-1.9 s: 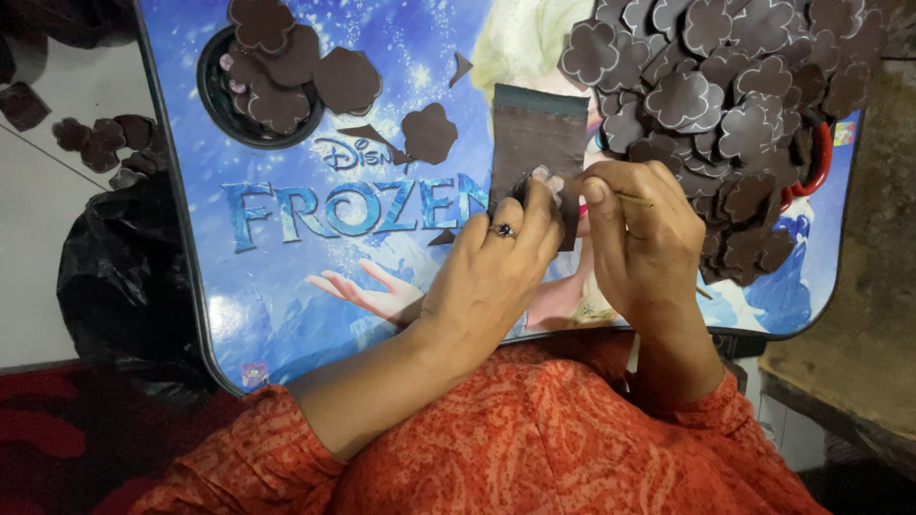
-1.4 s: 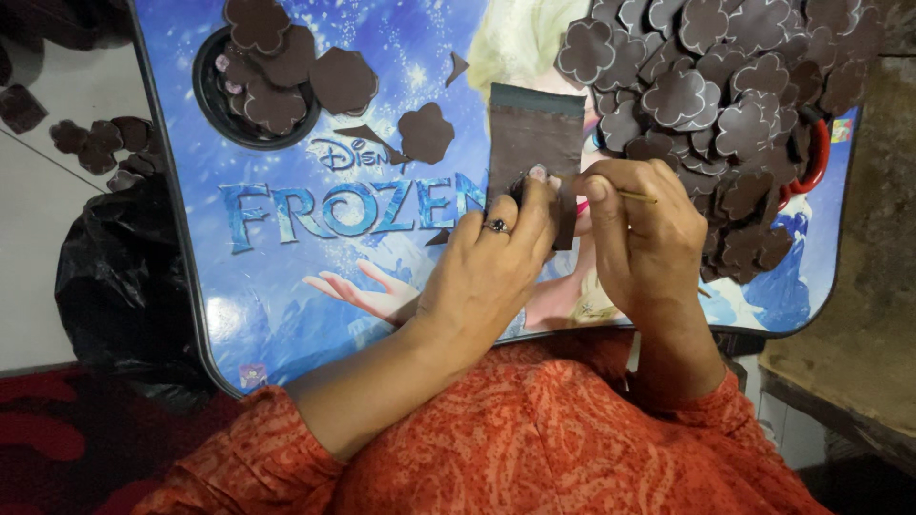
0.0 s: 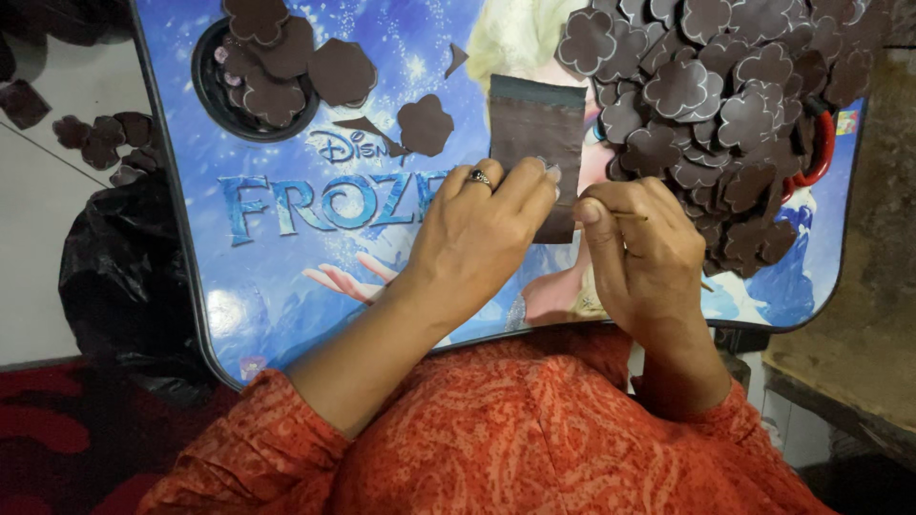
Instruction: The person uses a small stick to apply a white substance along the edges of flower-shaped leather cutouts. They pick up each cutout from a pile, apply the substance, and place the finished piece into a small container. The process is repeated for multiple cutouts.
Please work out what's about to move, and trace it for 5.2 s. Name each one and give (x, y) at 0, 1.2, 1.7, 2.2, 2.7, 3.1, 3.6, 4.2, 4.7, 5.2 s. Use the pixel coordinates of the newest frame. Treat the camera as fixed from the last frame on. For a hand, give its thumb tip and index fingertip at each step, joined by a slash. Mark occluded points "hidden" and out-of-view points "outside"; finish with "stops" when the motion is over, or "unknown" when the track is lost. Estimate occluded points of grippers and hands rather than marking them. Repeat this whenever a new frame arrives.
thin gold marking stick: (608, 213) (589, 215) (593, 225) (584, 220) (608, 224) (607, 216) (621, 216) (639, 207) (613, 195) (589, 186)
pale pink flower template: (547, 176) (545, 183) (543, 186) (544, 185) (545, 187) (547, 184) (545, 184) (547, 185) (549, 176) (538, 150)
left hand: (529, 209)/(548, 176) (520, 196)/(547, 179) (514, 197)/(545, 182) (521, 198)/(548, 181) (530, 202)/(541, 187) (542, 200)/(537, 187) (539, 202)/(534, 189) (547, 211)/(547, 176) (549, 200)/(551, 141) (522, 147)/(533, 122)
right hand: (582, 201)/(589, 202) (563, 202)/(563, 205) (567, 212)/(571, 217) (559, 208)/(562, 210) (581, 210)/(583, 214) (582, 203)/(584, 210) (592, 202)/(595, 204) (632, 189)/(624, 194) (598, 186)/(595, 170) (569, 194)/(580, 159)

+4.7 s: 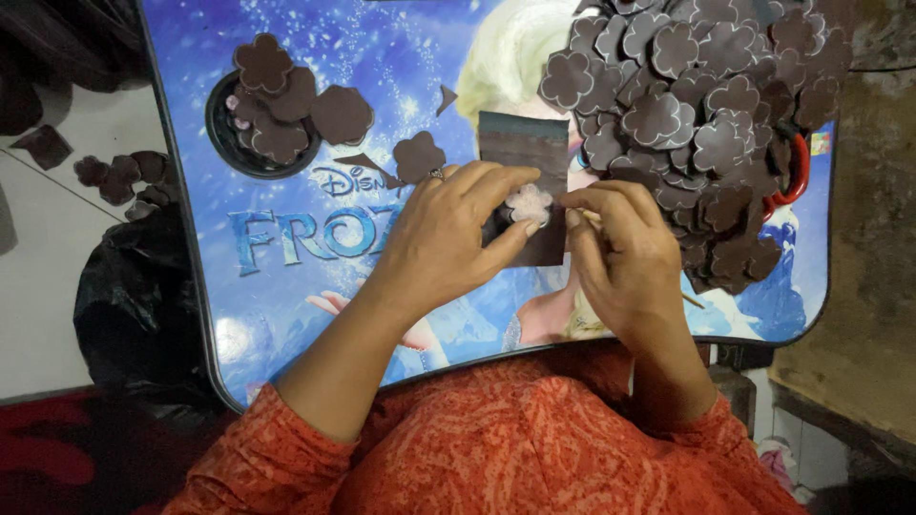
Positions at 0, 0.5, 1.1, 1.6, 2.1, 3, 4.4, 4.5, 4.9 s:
thin gold marking stick: (590, 222) (568, 213) (565, 223) (560, 229) (554, 236) (550, 243) (617, 220) (592, 217) (574, 211)
pale pink flower template: (530, 206) (517, 183) (512, 171) (530, 217) (526, 224) (522, 227) (567, 209) (546, 216) (508, 216)
brown leather flower cutout: (530, 210) (525, 221) (525, 233) (746, 193) hidden hidden hidden hidden hidden
brown leather flower cutout: (418, 157) (418, 157) (418, 157) (418, 157) (418, 157) (425, 188) (494, 216) (499, 217) (504, 217)
left hand: (530, 227)/(530, 174) (502, 181)/(512, 159) (502, 184)/(505, 166) (524, 202)/(509, 175) (378, 131)/(366, 108) (413, 168)/(405, 160) (491, 228)/(495, 181) (489, 241)/(496, 191) (500, 247)/(488, 203)
right hand: (575, 214)/(572, 199) (550, 221)/(558, 189) (540, 232)/(557, 214) (705, 175)/(738, 156) (527, 243)/(542, 201) (516, 241)/(534, 206) (583, 214)/(591, 180) (563, 217)/(567, 187) (527, 213)/(527, 187)

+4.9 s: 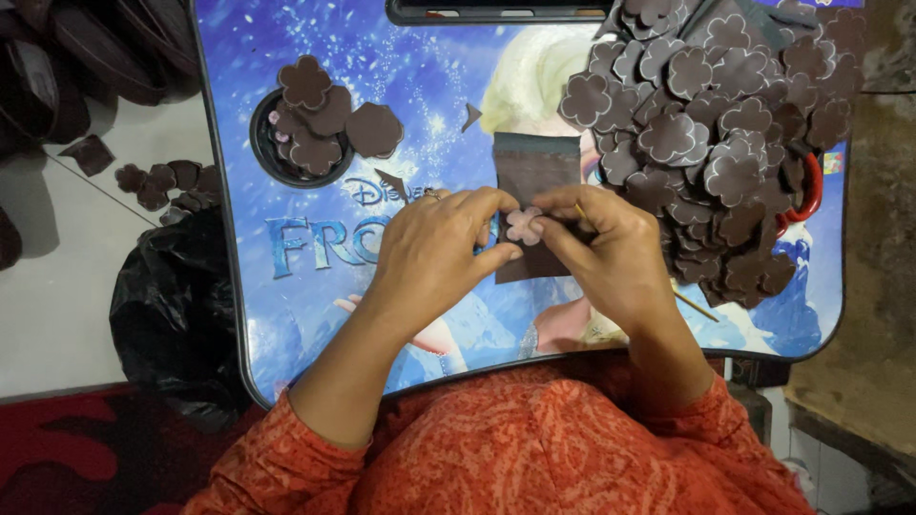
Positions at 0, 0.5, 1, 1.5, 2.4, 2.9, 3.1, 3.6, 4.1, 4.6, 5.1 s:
thin gold marking stick: (584, 223) (563, 216) (551, 220) (552, 225) (571, 253) (572, 255) (571, 255) (570, 256) (569, 255) (619, 235) (549, 250)
left hand: (516, 254)/(506, 214) (493, 241)/(493, 210) (491, 240)/(494, 211) (509, 242)/(499, 218) (514, 240)/(505, 217) (508, 244)/(506, 218) (508, 244)/(508, 217) (511, 241)/(506, 219) (511, 238)/(503, 212) (505, 274)/(514, 237) (505, 284)/(511, 257)
right hand: (541, 224)/(542, 201) (530, 224)/(535, 201) (525, 220)/(542, 204) (525, 224)/(541, 207) (541, 248)/(552, 215) (540, 249)/(551, 216) (541, 249)/(549, 217) (539, 250)/(550, 217) (540, 249)/(549, 217) (629, 218)/(603, 223) (529, 245)/(520, 241)

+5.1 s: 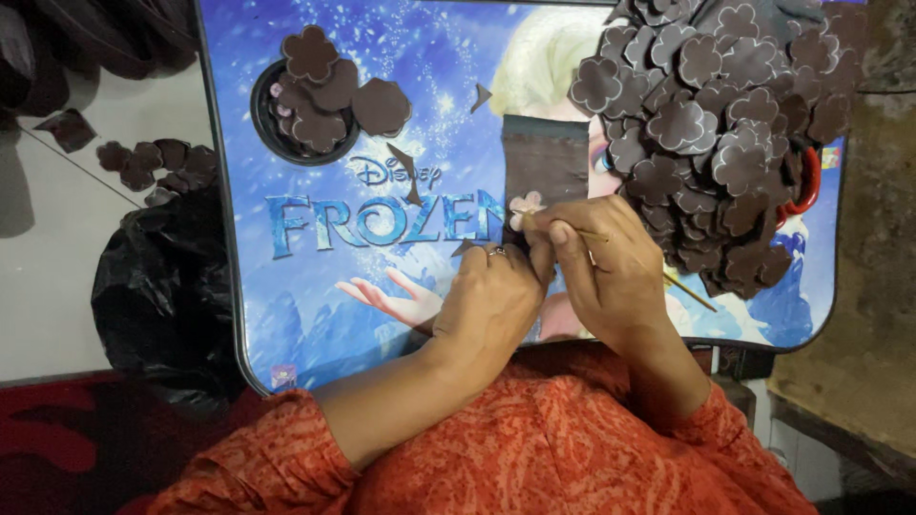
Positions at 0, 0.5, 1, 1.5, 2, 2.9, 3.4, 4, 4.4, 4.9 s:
thin gold marking stick: (575, 229) (559, 235) (550, 236) (559, 227) (562, 212) (575, 205) (588, 198) (594, 200) (598, 201) (604, 199)
left hand: (519, 267)/(527, 240) (516, 276)/(522, 241) (514, 278)/(516, 260) (513, 277)/(520, 233) (516, 272)/(520, 235) (519, 260)/(531, 205) (522, 259)/(529, 212) (523, 257)/(535, 202) stops
right hand: (554, 223)/(545, 219) (541, 225)/(537, 218) (536, 234)/(531, 224) (538, 218)/(530, 217) (543, 203)/(539, 204) (555, 195)/(550, 196) (573, 187)/(565, 192) (576, 190)/(575, 191) (581, 191)/(578, 191) (589, 186)/(584, 188)

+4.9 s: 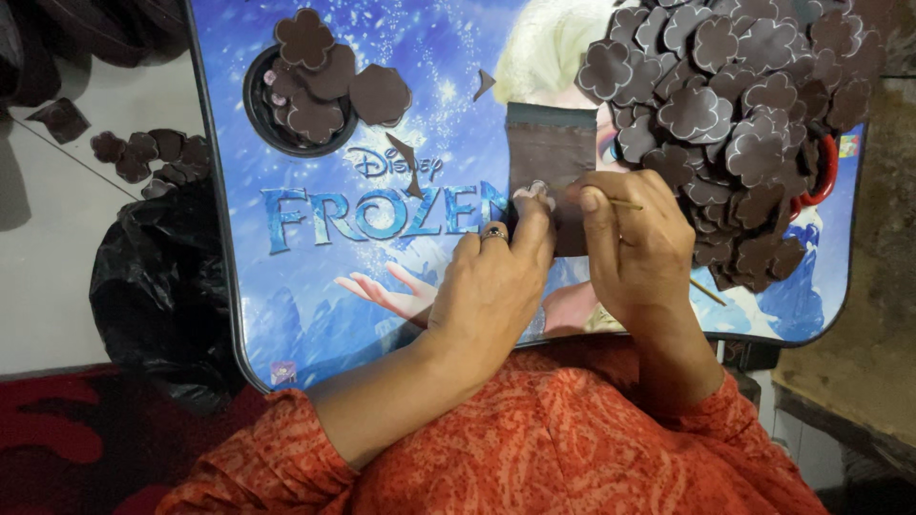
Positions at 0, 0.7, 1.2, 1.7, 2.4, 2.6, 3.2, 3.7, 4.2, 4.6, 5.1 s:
thin gold marking stick: (605, 199) (611, 216) (608, 223) (606, 234) (605, 239) (604, 240) (625, 235) (577, 244) (571, 250) (570, 251) (579, 251)
pale pink flower template: (534, 197) (534, 200) (533, 202) (540, 205) (546, 207) (546, 207) (545, 212) stops
brown leather flower cutout: (534, 199) (534, 202) (533, 204) (542, 208) (547, 210) (547, 210) (546, 214) stops
left hand: (520, 258)/(532, 201) (522, 254)/(535, 199) (521, 256)/(541, 202) (521, 227)/(533, 212) (549, 226)/(545, 210) (547, 227)/(542, 211) (538, 224)/(543, 211) (521, 217)/(543, 210) stops
right hand: (590, 185)/(584, 186) (594, 205)/(592, 208) (593, 213)/(597, 223) (590, 224)/(583, 231) (590, 226)/(586, 233) (586, 231)/(582, 240) (607, 220)/(599, 226) (564, 236)/(557, 241) (553, 242)/(553, 242) (553, 244)/(551, 242) (563, 241)/(563, 241)

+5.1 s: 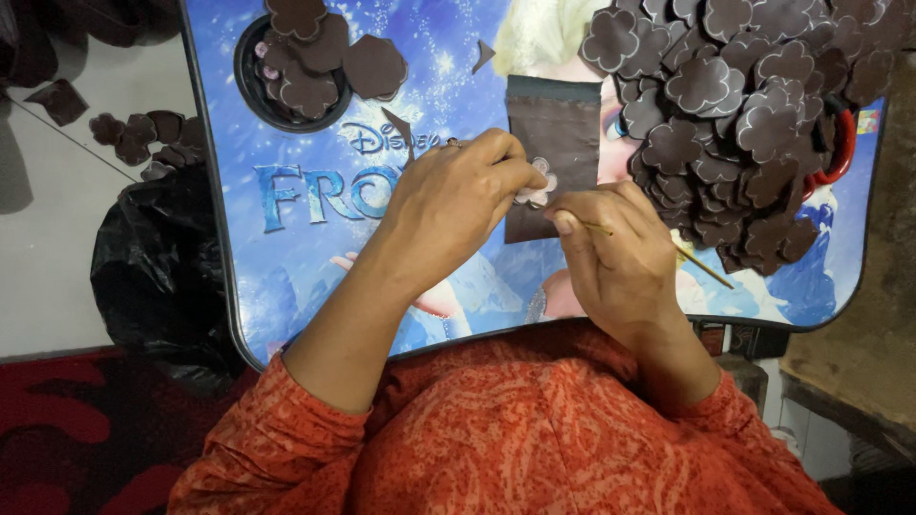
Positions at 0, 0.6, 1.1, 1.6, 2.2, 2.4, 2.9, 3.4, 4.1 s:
thin gold marking stick: (575, 220) (588, 221) (625, 199) (577, 170) (585, 176) (587, 179) (593, 184) (568, 150) (688, 136)
pale pink flower template: (537, 183) (537, 184) (538, 178) (508, 117) (524, 146) (534, 157) (558, 181) (521, 144) (619, 155)
brown leather flower cutout: (537, 186) (537, 187) (538, 181) (540, 181) (660, 141) (780, 132) hidden hidden hidden
brown leather flower cutout: (374, 67) (374, 67) (374, 67) (374, 67) (374, 67) (374, 67) (374, 67) (380, 68) (556, 175)
left hand: (516, 189)/(534, 183) (522, 189)/(537, 183) (543, 185)/(526, 156) (503, 114)/(493, 103) (520, 142)/(514, 123) (535, 158)/(525, 141) (552, 171)/(537, 159) (393, 88)/(355, 33) (563, 182)/(562, 156)
right hand: (559, 209)/(559, 209) (570, 213)/(571, 218) (625, 193)/(602, 192) (546, 197)/(567, 149) (685, 148)/(697, 134) (804, 137)/(824, 124) (566, 195)/(577, 171) (536, 171)/(560, 134) (649, 152)/(659, 123)

